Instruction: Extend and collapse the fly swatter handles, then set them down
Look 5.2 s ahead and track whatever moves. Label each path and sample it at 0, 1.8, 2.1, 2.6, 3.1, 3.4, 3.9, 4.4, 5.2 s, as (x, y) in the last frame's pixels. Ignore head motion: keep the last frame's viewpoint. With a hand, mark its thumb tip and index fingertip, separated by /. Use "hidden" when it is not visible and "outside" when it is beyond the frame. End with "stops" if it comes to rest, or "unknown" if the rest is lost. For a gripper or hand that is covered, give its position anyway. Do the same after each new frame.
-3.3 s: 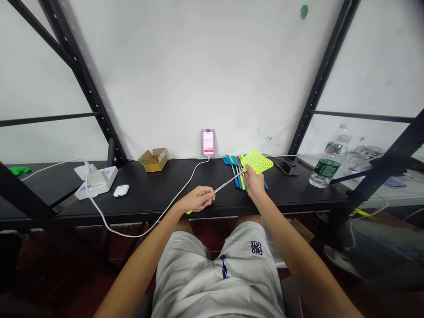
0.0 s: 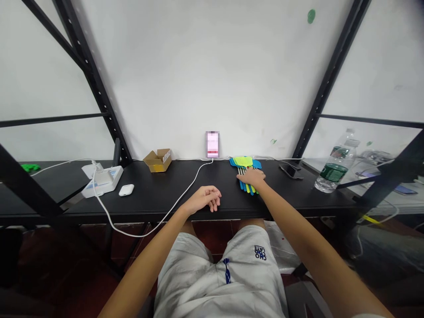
lime green fly swatter head: (243, 162) (250, 150) (253, 164) (263, 173) (263, 169) (261, 168) (254, 166) (250, 168) (232, 173)
lime green handle grip: hidden (226, 189) (216, 188) (208, 184) (185, 181) (189, 183) (189, 185) stops
telescopic metal rod: hidden (237, 171) (230, 179) (230, 180) (228, 181) (227, 183) (220, 187) (224, 184) (213, 186)
bunch of colorful fly swatters: (247, 174) (278, 175) stops
left hand: (222, 194)/(221, 198) (222, 191)/(221, 195) (221, 191)/(221, 193) (208, 186)/(208, 191) (184, 183)/(183, 185) (188, 185)/(184, 188) (212, 186)/(208, 185) (215, 191)/(217, 197) (216, 187)/(215, 193)
right hand: (237, 175)/(253, 170) (236, 166)/(236, 173) (233, 171)/(232, 177) (243, 171)/(238, 176) (242, 170)/(237, 176) (240, 171)/(237, 176) (234, 172)/(230, 178) (241, 169)/(238, 174) (227, 177)/(226, 181)

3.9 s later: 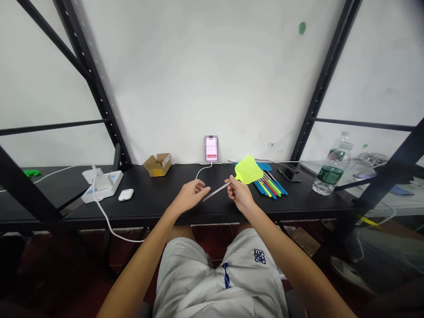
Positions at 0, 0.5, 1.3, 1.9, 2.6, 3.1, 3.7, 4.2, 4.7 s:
lime green fly swatter head: (248, 170) (245, 171) (227, 176) (226, 174) (243, 165) (236, 181) (232, 182) stops
telescopic metal rod: (217, 191) (220, 187) (210, 190) (211, 189) (197, 207) (200, 211) (202, 211) (203, 211) (221, 194)
left hand: (209, 189)/(205, 188) (212, 195)/(214, 200) (213, 190)/(212, 197) (215, 190)/(213, 198) (215, 189)/(211, 197) (216, 190)/(214, 197) (219, 192)/(217, 200) (221, 198)/(219, 203) (221, 199)/(220, 204)
right hand: (230, 176)/(227, 182) (237, 172)/(234, 178) (223, 181)/(222, 184) (228, 179)/(228, 179) (245, 167)/(244, 170) (235, 183)/(239, 184) (225, 184)/(225, 191) (220, 189)/(224, 198) unknown

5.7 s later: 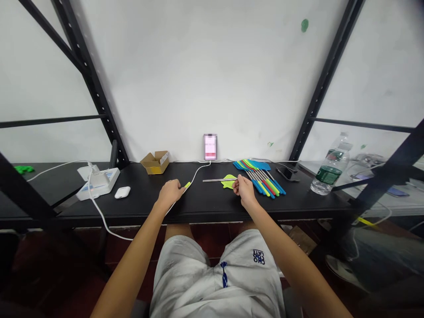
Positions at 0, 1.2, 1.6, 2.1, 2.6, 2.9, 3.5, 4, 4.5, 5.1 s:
lime green fly swatter head: (229, 181) (229, 181) (229, 181) (229, 181) (229, 179) (229, 183) (237, 181) (243, 175) stops
lime green handle grip: (186, 185) (196, 183) (202, 188) (201, 205) (198, 203) (197, 203) (195, 207) stops
telescopic metal rod: (219, 180) hidden (222, 182) (221, 189) (215, 181) (216, 181) (217, 187) (219, 187) (220, 188) (221, 191)
left hand: (184, 188)/(180, 189) (192, 185)/(192, 187) (199, 191)/(200, 192) (217, 200)/(212, 204) (210, 192)/(209, 196) (210, 190)/(211, 194) (212, 193)/(209, 200) (212, 194)/(212, 201) (212, 196)/(212, 202) (214, 198)/(211, 205)

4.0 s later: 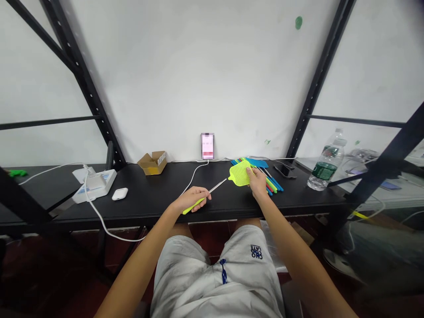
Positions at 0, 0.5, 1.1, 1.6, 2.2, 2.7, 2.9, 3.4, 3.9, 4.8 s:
lime green fly swatter head: (240, 173) (240, 173) (239, 176) (236, 176) (236, 167) (242, 171) (242, 171) (266, 163) (263, 165) (241, 172)
telescopic metal rod: (217, 185) (219, 186) (220, 189) (217, 189) (218, 184) (219, 188) (219, 187) (230, 183) (230, 184) (219, 189)
right hand: (247, 168)/(244, 170) (248, 167)/(244, 169) (245, 169)/(242, 172) (241, 170)/(239, 171) (237, 171)/(235, 178) (226, 178)/(232, 186) (226, 178)/(233, 185) (250, 167)/(256, 175) (253, 165)/(248, 172) (230, 175)/(224, 184)

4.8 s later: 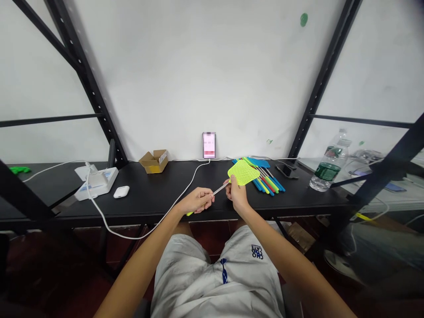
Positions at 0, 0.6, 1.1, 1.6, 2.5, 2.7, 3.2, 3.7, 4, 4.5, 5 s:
lime green fly swatter head: (243, 171) (240, 165) (240, 165) (187, 156) (177, 169) stops
lime green handle grip: (193, 211) (201, 208) (200, 208) (163, 197) hidden hidden hidden (161, 194) stops
telescopic metal rod: (221, 188) (221, 184) (221, 184) (178, 171) (171, 179) stops
blue fly swatter head: hidden hidden hidden hidden hidden hidden (230, 166) (220, 162) (188, 153) (243, 158) (247, 162)
blue-grip telescopic swatter handle: hidden hidden hidden hidden hidden hidden (247, 178) (236, 176) (211, 182) (215, 187) (217, 189)
left hand: (216, 196)/(213, 202) (218, 193)/(217, 198) (218, 194)/(217, 199) (177, 179)/(175, 184) (168, 186)/(167, 187) (167, 185)/(166, 187) (173, 177)/(168, 178) (206, 181)/(204, 187) (216, 183)/(214, 191) (218, 190)/(216, 197) (221, 191)/(220, 198)
right hand: (232, 175)/(226, 184) (218, 181)/(217, 189) (220, 180)/(217, 187) (249, 178)/(251, 178) (248, 186)/(251, 184) (245, 186)/(250, 183) (247, 183)/(251, 185) (240, 179)/(244, 185) (215, 190)/(217, 191) (223, 176)/(222, 184) (234, 170)/(227, 175)

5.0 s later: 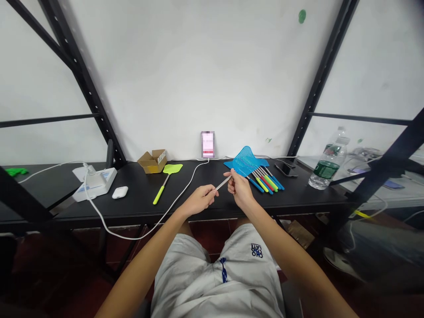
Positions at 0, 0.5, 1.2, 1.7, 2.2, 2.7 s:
blue fly swatter head: (244, 162) (242, 167) (241, 169) (241, 170) (237, 175) (236, 176)
blue-grip telescopic swatter handle: (215, 189) (214, 191) (206, 194) (189, 206) (187, 214) (207, 196)
left hand: (219, 191)/(218, 198) (219, 193)/(218, 198) (215, 190)/(213, 198) (208, 186)/(206, 191) (208, 185)/(207, 190) (219, 192)/(216, 200)

